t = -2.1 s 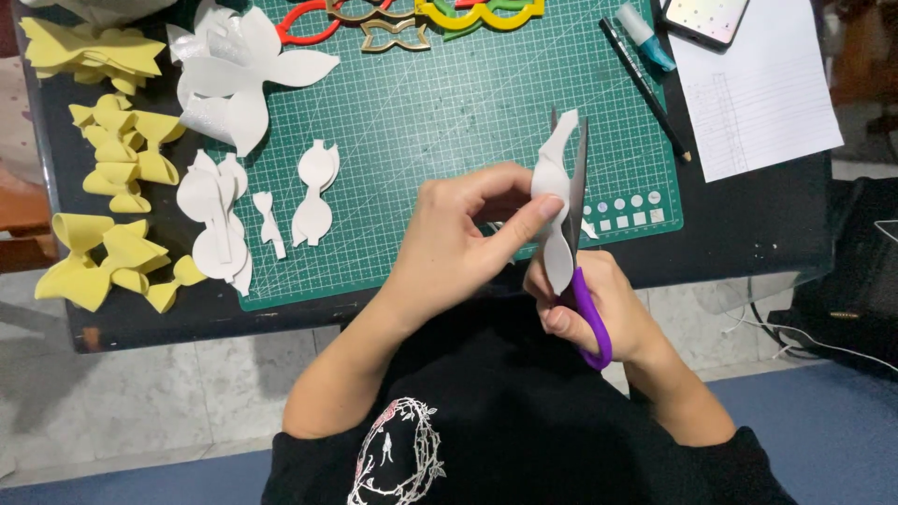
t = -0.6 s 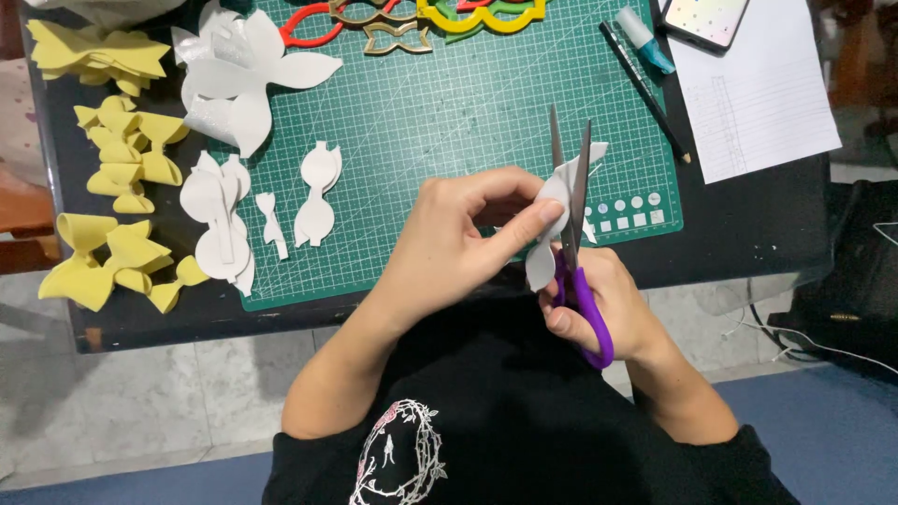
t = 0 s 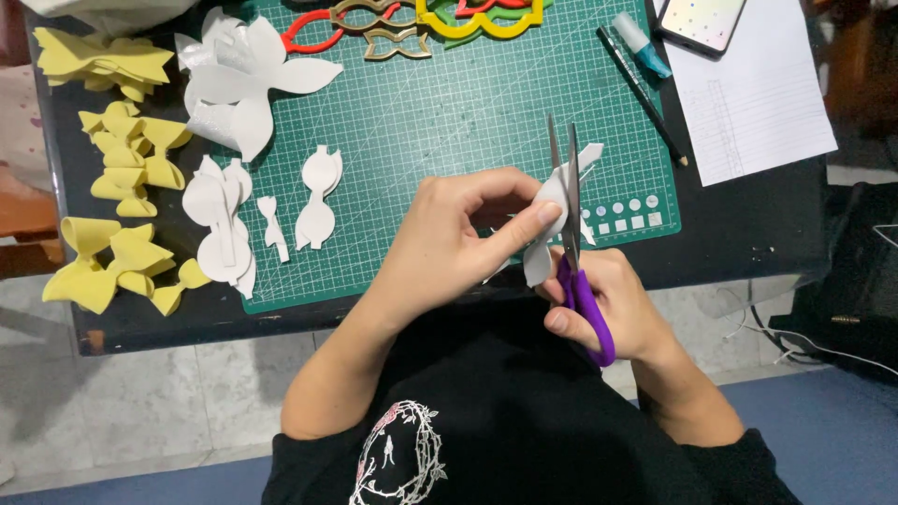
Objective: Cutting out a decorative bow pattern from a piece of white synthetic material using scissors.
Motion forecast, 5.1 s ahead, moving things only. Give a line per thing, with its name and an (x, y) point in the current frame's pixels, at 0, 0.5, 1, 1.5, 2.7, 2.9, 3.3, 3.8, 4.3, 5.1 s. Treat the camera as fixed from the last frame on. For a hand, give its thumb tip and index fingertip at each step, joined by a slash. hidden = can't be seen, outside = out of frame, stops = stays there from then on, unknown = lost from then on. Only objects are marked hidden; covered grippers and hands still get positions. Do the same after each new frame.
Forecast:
small white bow cutout: (550, 213) (553, 193) (552, 191) (548, 195) (552, 214) (550, 216) (554, 219) (553, 222) (554, 231) (544, 243)
left hand: (558, 209)/(553, 226) (549, 188)/(547, 197) (553, 192)/(553, 200) (549, 190)/(551, 194) (550, 202)/(549, 213) (548, 199)/(549, 209) (556, 204)/(553, 218) (554, 203)/(552, 214) (559, 200)/(551, 219) (548, 213)/(548, 219)
right hand: (545, 316)/(570, 308) (536, 310)/(552, 298) (530, 310)/(548, 299) (529, 310)/(545, 300) (543, 318)/(562, 304) (545, 318)/(562, 301) (555, 316)/(565, 291) (550, 313)/(563, 295) (537, 311)/(543, 299) (540, 324)/(563, 299)

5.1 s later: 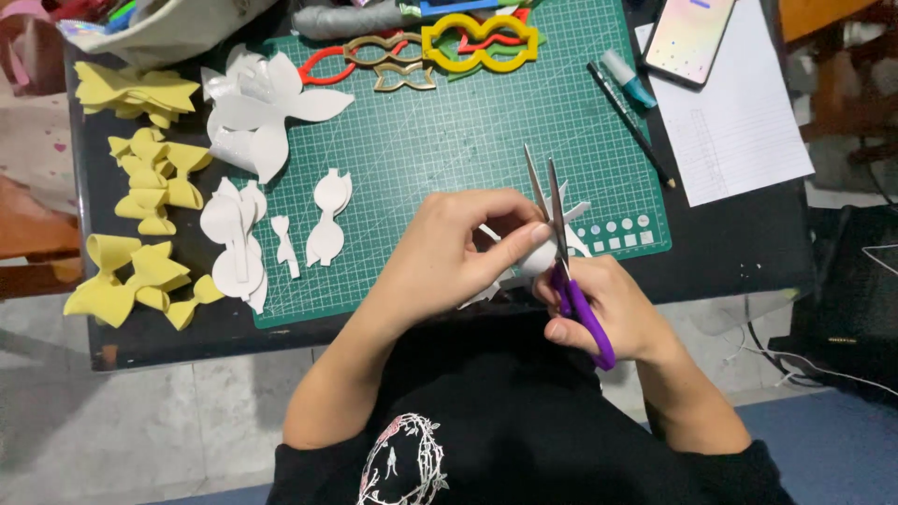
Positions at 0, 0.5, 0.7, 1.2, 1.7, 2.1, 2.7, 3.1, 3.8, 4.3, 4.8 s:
purple-handled scissors: (564, 269) (557, 262) (554, 259) (555, 262) (556, 265) (556, 266) (578, 253) (585, 255) (692, 241) (699, 242) (670, 239)
small white bow cutout: (539, 255) (540, 243) (544, 243) (553, 243) (553, 246) (551, 246) (540, 223) (460, 230) (340, 242) (332, 214) (332, 214)
left hand: (542, 227)/(543, 233) (542, 214)/(541, 215) (549, 211)/(547, 212) (556, 212)/(557, 212) (554, 218)/(556, 220) (553, 214)/(552, 217) (545, 213)/(547, 207) (544, 215)/(547, 212) (330, 200)/(337, 194) (324, 161)/(284, 140) (541, 212)/(537, 184)
right hand: (537, 334)/(559, 310) (524, 318)/(548, 297) (517, 308)/(539, 291) (518, 307)/(536, 292) (516, 308)/(538, 299) (519, 301)/(540, 301) (554, 323)/(579, 294) (559, 317)/(594, 296) (631, 268)/(641, 277) (635, 263)/(647, 275) (604, 265)/(628, 274)

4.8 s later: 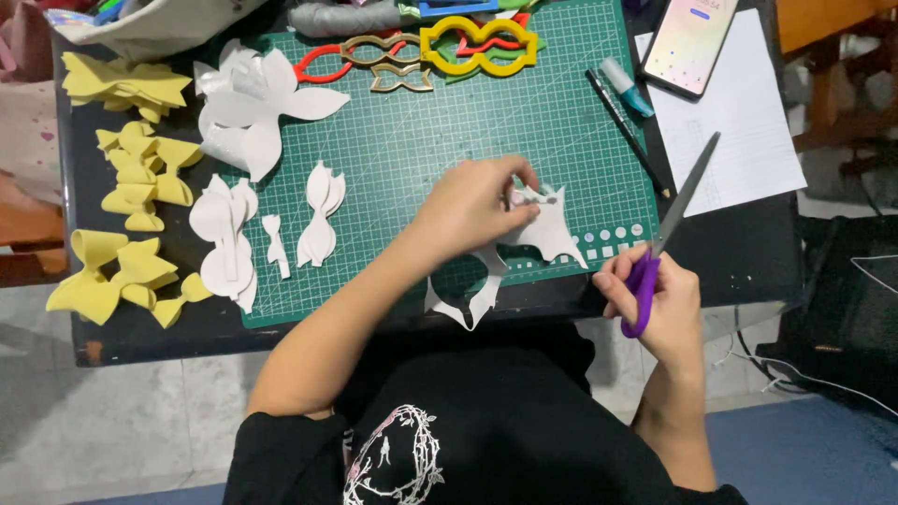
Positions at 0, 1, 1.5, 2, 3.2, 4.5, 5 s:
purple-handled scissors: (657, 248) (625, 143) (640, 218) (551, 310) (542, 307) stops
large jagged white material piece: (544, 227) (510, 159) (489, 189) (498, 204) (503, 207) (500, 210) (494, 209)
left hand: (533, 219)/(530, 191) (507, 216)/(489, 185) (510, 230)/(498, 233) (519, 247)/(505, 253) (521, 259)/(502, 275) (520, 265)/(501, 280) (532, 244)/(513, 248)
right hand: (593, 272)/(616, 281) (538, 181)/(578, 186) (557, 245)/(587, 249) (539, 368)/(548, 354) (519, 360)/(531, 339) (514, 357)/(542, 351) (513, 357)/(540, 350)

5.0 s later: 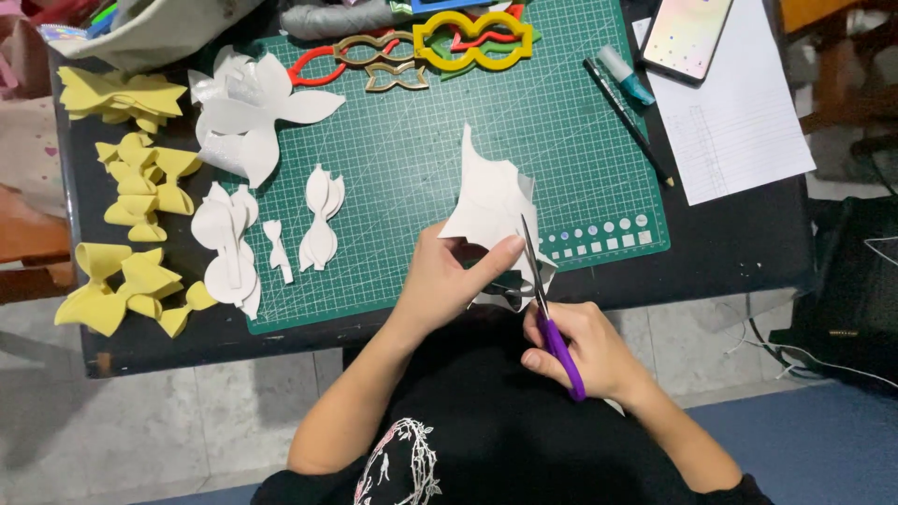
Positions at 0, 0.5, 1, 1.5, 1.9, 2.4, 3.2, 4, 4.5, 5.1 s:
purple-handled scissors: (542, 307) (546, 297) (544, 293) (543, 292) (543, 291) (544, 292) (552, 290) (552, 286) (554, 292) (558, 292)
large jagged white material piece: (491, 205) (499, 207) (499, 212) (497, 219) (496, 218) (489, 212) (491, 212) (497, 212) (501, 212) (507, 214)
left hand: (527, 242)/(509, 246) (537, 234)/(528, 238) (543, 235)/(535, 234) (532, 226)/(529, 254) (534, 237)/(531, 270) (525, 232)/(529, 238) (537, 236)/(533, 237) (539, 240)/(520, 270) (535, 245)/(497, 283) (539, 255)/(505, 284)
right hand: (513, 358)/(541, 349) (517, 353)/(530, 340) (526, 356)/(517, 337) (528, 354)/(512, 333) (530, 346)/(517, 331) (524, 344)/(522, 339) (535, 349)/(537, 340) (525, 343)/(530, 331) (531, 346)/(540, 336) (543, 354)/(541, 336)

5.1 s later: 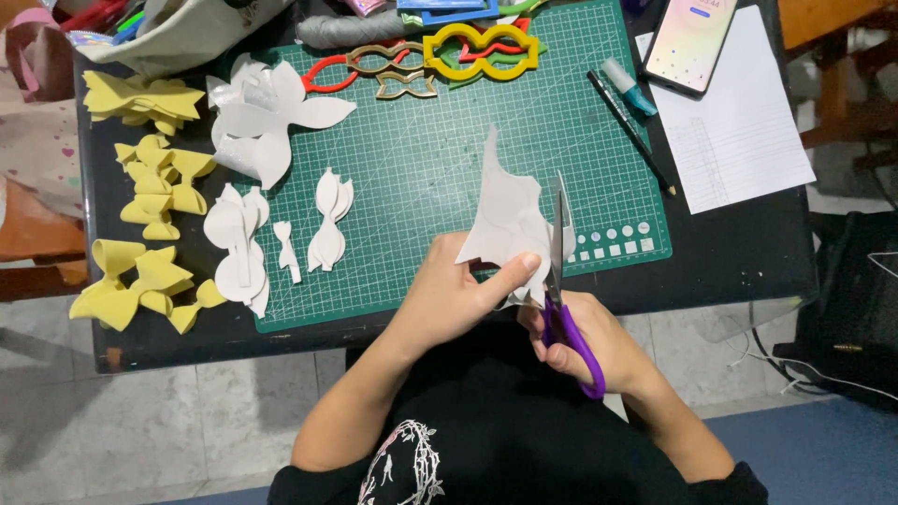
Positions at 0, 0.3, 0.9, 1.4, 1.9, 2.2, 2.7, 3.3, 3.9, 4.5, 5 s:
purple-handled scissors: (557, 297) (560, 299) (566, 299) (562, 294) (567, 296) (570, 297) (568, 294) (574, 299) (575, 295) stops
large jagged white material piece: (508, 220) (511, 221) (523, 213) (534, 213) (537, 213) (542, 215) (550, 220) (550, 226) (552, 234) (550, 230) (555, 223)
left hand: (539, 260)/(506, 288) (535, 262)/(503, 289) (542, 256)/(505, 290) (545, 260)/(526, 261) (544, 258)/(526, 261) (551, 262)/(527, 266) (548, 261)/(513, 280) (543, 263)/(504, 283) (535, 270)/(497, 285) (529, 276)/(500, 281) (548, 253)/(540, 249)
right hand: (542, 356)/(541, 341) (546, 355)/(552, 341) (545, 364)/(556, 353) (546, 360)/(547, 333) (547, 353)/(560, 336) (548, 357)/(568, 346) (551, 367)/(554, 339) (552, 362)/(574, 340) (560, 362)/(578, 337) (561, 366)/(593, 342) (553, 356)/(584, 338)

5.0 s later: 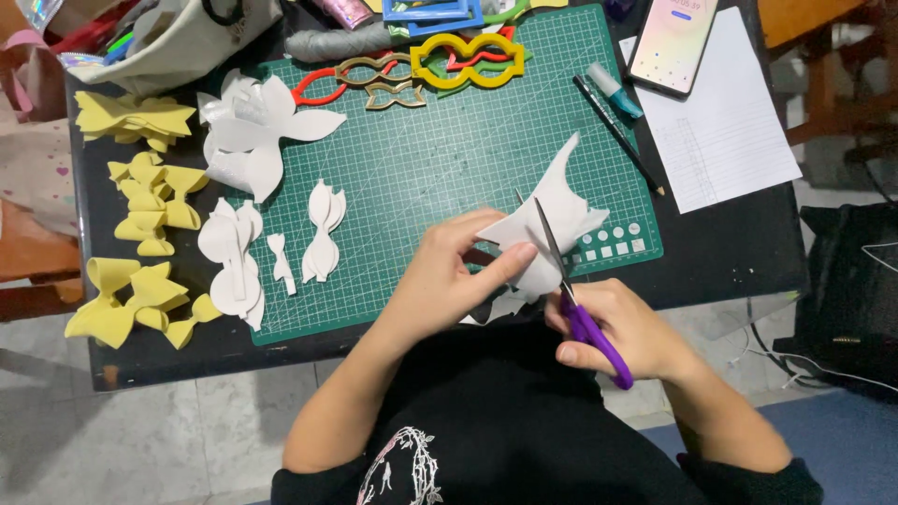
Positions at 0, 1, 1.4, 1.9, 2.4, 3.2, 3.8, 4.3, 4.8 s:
purple-handled scissors: (567, 292) (555, 307) (553, 305) (555, 300) (556, 298) (549, 288) (549, 282) (552, 275) (556, 280)
large jagged white material piece: (540, 224) (536, 242) (535, 242) (535, 244) stops
left hand: (534, 254)/(527, 251) (529, 266)/(522, 277) (532, 269)/(530, 279) (530, 272)/(531, 273) (530, 273)/(526, 266) (531, 244)/(529, 249) (531, 242)/(531, 247) (536, 239)/(530, 249) (527, 247)/(524, 258)
right hand: (544, 356)/(574, 337) (542, 371)/(534, 370) (521, 361)/(530, 366) (528, 347)/(538, 350) (525, 345)/(540, 342) (518, 330)/(502, 332) (528, 334)/(515, 330) (529, 328)/(522, 326) (525, 335)/(540, 361)

